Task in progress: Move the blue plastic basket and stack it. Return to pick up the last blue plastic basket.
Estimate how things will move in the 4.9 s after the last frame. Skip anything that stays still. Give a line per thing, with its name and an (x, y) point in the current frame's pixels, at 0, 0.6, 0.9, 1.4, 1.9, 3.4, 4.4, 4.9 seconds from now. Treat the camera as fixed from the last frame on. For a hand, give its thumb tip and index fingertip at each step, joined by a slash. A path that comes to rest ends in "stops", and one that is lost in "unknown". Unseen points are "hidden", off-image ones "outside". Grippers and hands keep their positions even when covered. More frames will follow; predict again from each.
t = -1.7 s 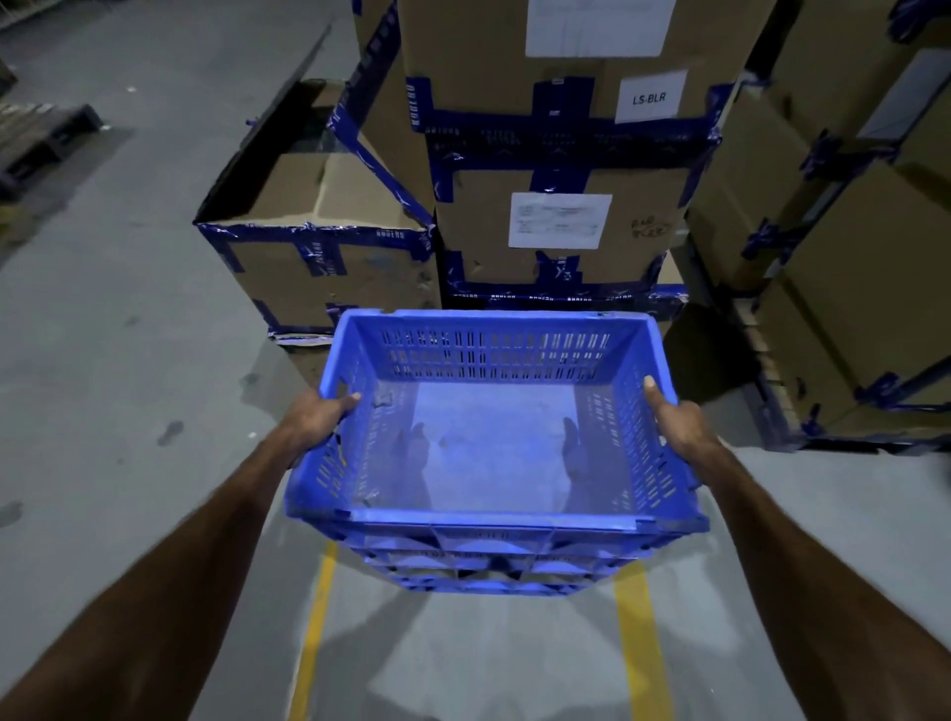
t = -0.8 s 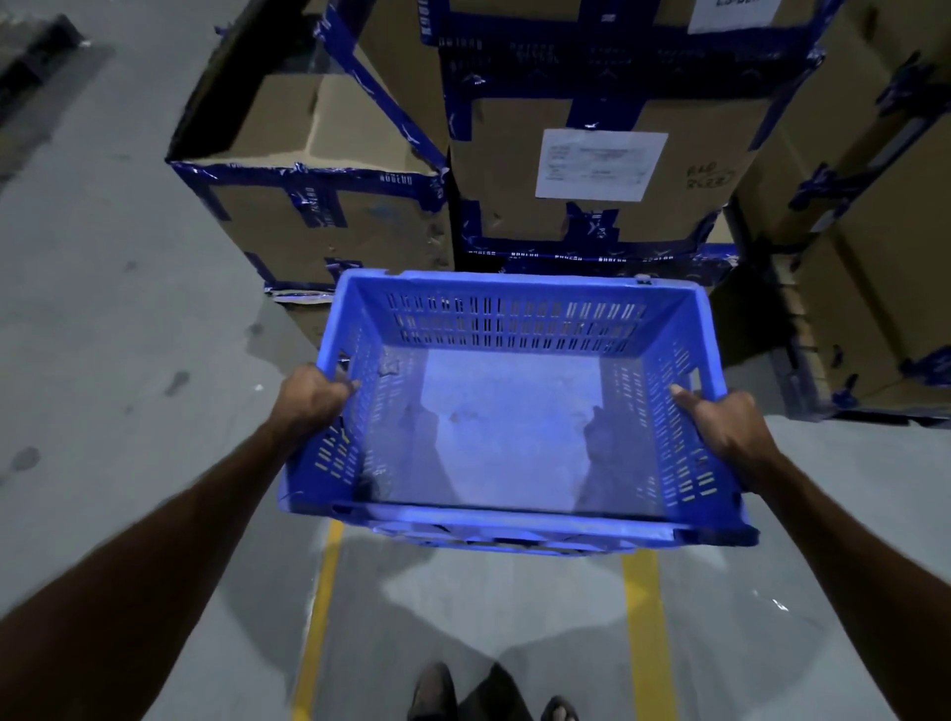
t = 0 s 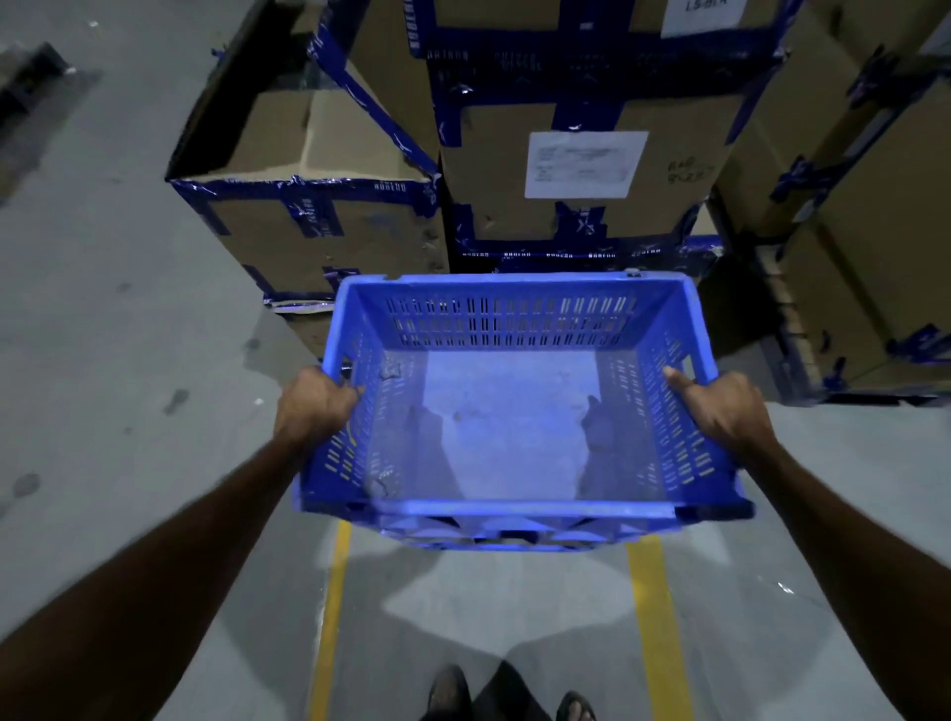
blue plastic basket with solid bottom: (519, 404) (516, 399) (513, 424) stops
left hand: (361, 388)/(336, 396) (357, 386)/(327, 392) (333, 479)/(291, 447) (536, 669)/(508, 598) outside unknown
right hand: (665, 370)/(699, 400) (693, 363)/(691, 403) (782, 438)/(751, 461) outside/(892, 716) outside unknown

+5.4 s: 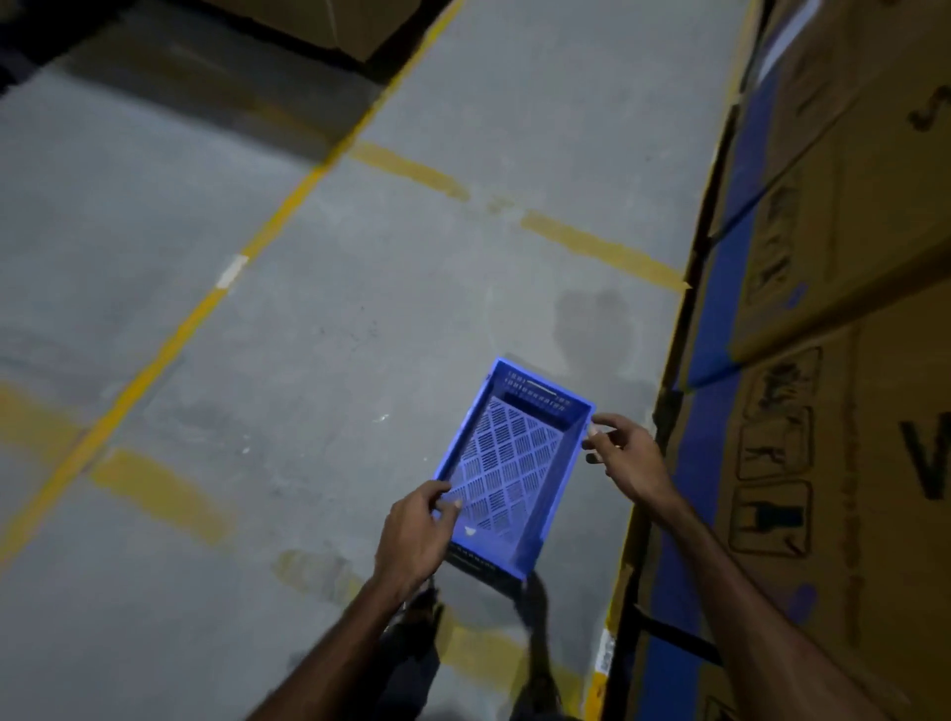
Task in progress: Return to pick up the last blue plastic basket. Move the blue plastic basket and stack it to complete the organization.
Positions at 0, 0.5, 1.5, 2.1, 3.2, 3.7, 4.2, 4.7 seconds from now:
blue plastic basket with lattice bottom: (508, 468) (496, 470) (497, 470) (502, 424) (33, 325) outside outside outside
left hand: (456, 498)/(453, 488) (457, 524)/(449, 520) (453, 528)/(462, 539) (392, 426)/(394, 439) outside unknown
right hand: (590, 429)/(588, 422) (556, 412)/(558, 408) (555, 395)/(556, 390) (597, 409)/(603, 412) outside/(25, 73) outside outside outside

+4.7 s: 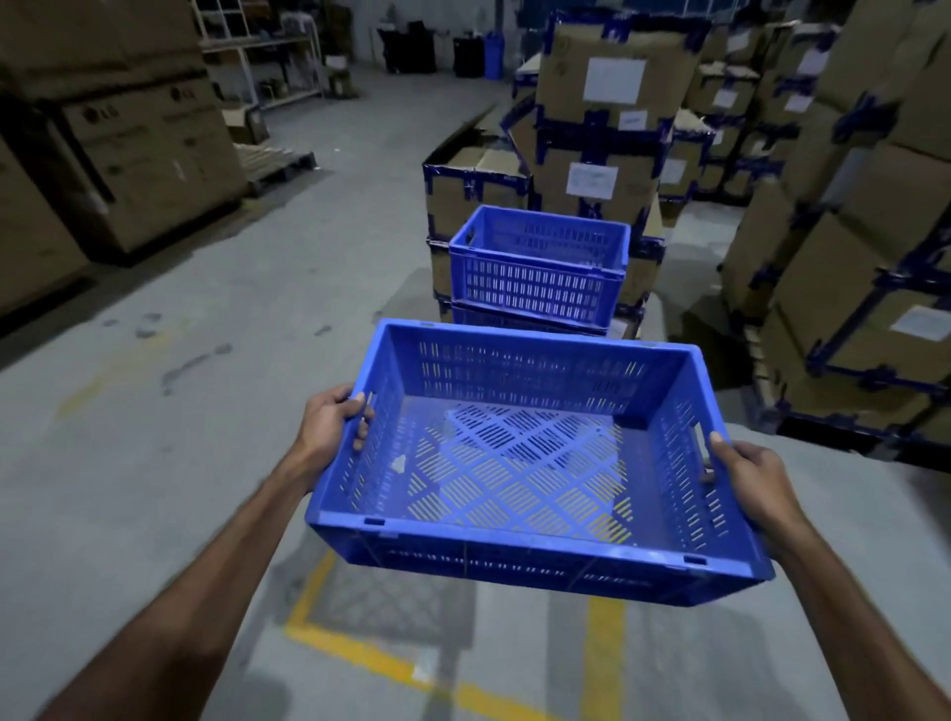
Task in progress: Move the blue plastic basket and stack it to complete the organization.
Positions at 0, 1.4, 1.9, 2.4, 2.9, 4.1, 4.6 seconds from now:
blue plastic basket with lattice bottom: (535, 458) (526, 216) (534, 191) (541, 190) (539, 179) (538, 171) (542, 172)
left hand: (362, 404)/(371, 405) (428, 179)/(434, 186) (454, 158)/(460, 164) (469, 154)/(474, 162) (472, 159)/(472, 158) (478, 170)/(472, 180) (477, 174)/(473, 180)
right hand: (709, 433)/(706, 469) (628, 185)/(625, 199) (628, 167)/(628, 181) (630, 169)/(627, 180) (603, 181)/(620, 184) (597, 191)/(603, 196) (597, 190)/(605, 197)

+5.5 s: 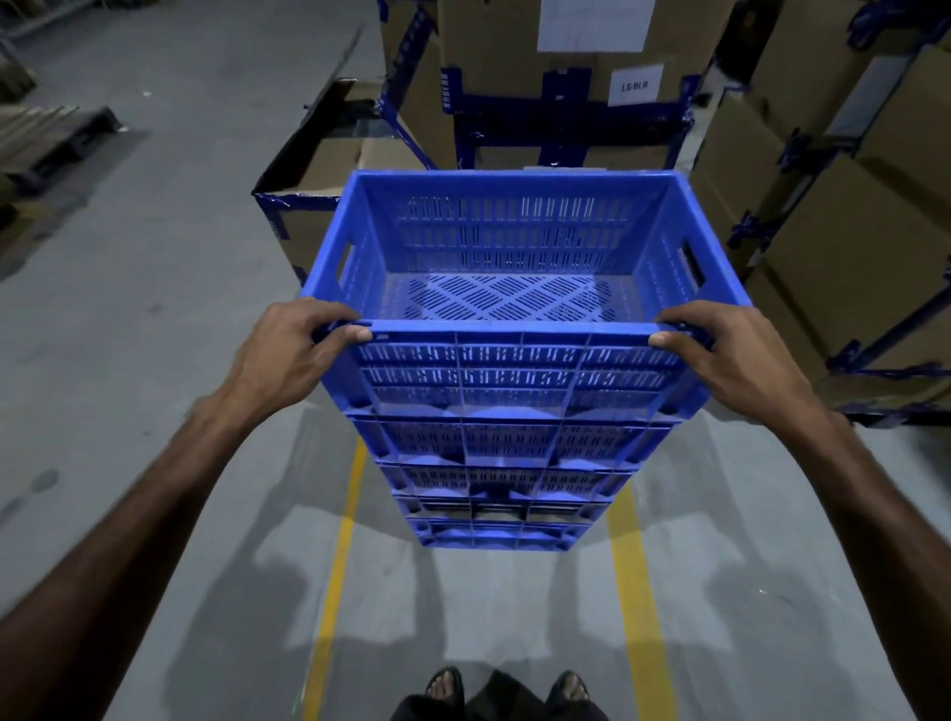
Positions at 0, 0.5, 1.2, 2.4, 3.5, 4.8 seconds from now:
left hand: (366, 323)/(358, 322) (369, 326)/(360, 320) (371, 319)/(362, 314) (371, 328)/(368, 323) (377, 251)/(361, 223) (362, 272)/(339, 251)
right hand: (654, 334)/(659, 320) (662, 336)/(663, 322) (662, 334)/(664, 319) (666, 334)/(666, 321) (668, 250)/(692, 224) (670, 268)/(702, 251)

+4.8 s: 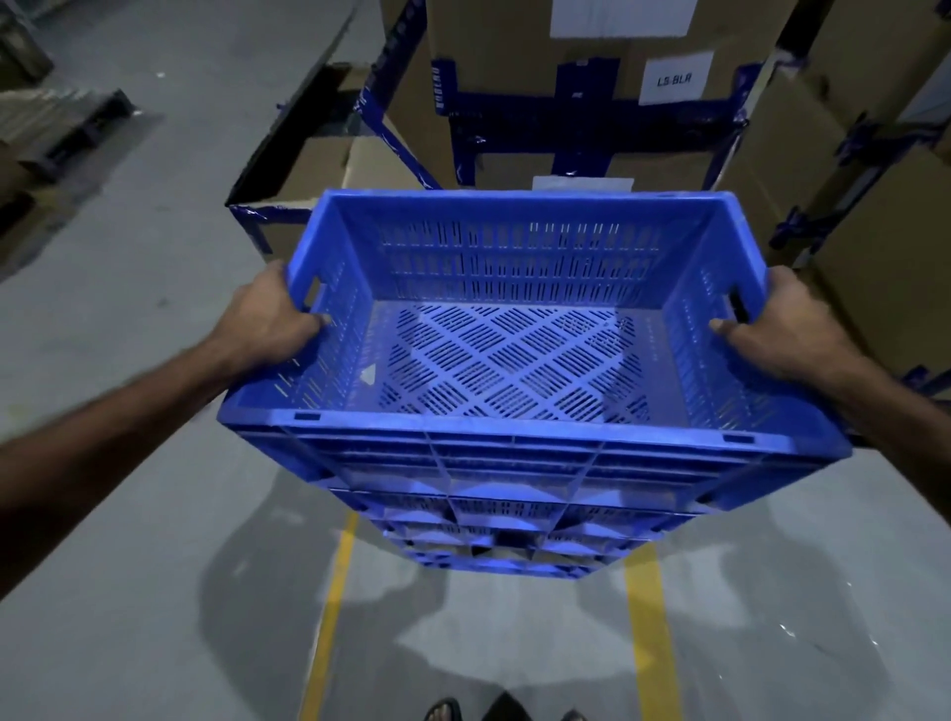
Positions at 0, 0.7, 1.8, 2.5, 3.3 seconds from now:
left hand: (328, 318)/(302, 292) (368, 310)/(297, 224) (528, 246)/(510, 167) (544, 273)/(542, 179) (541, 277)/(541, 178)
right hand: (711, 321)/(755, 300) (683, 304)/(770, 241) (447, 481)/(495, 365) (448, 491)/(489, 373) (444, 505)/(488, 374)

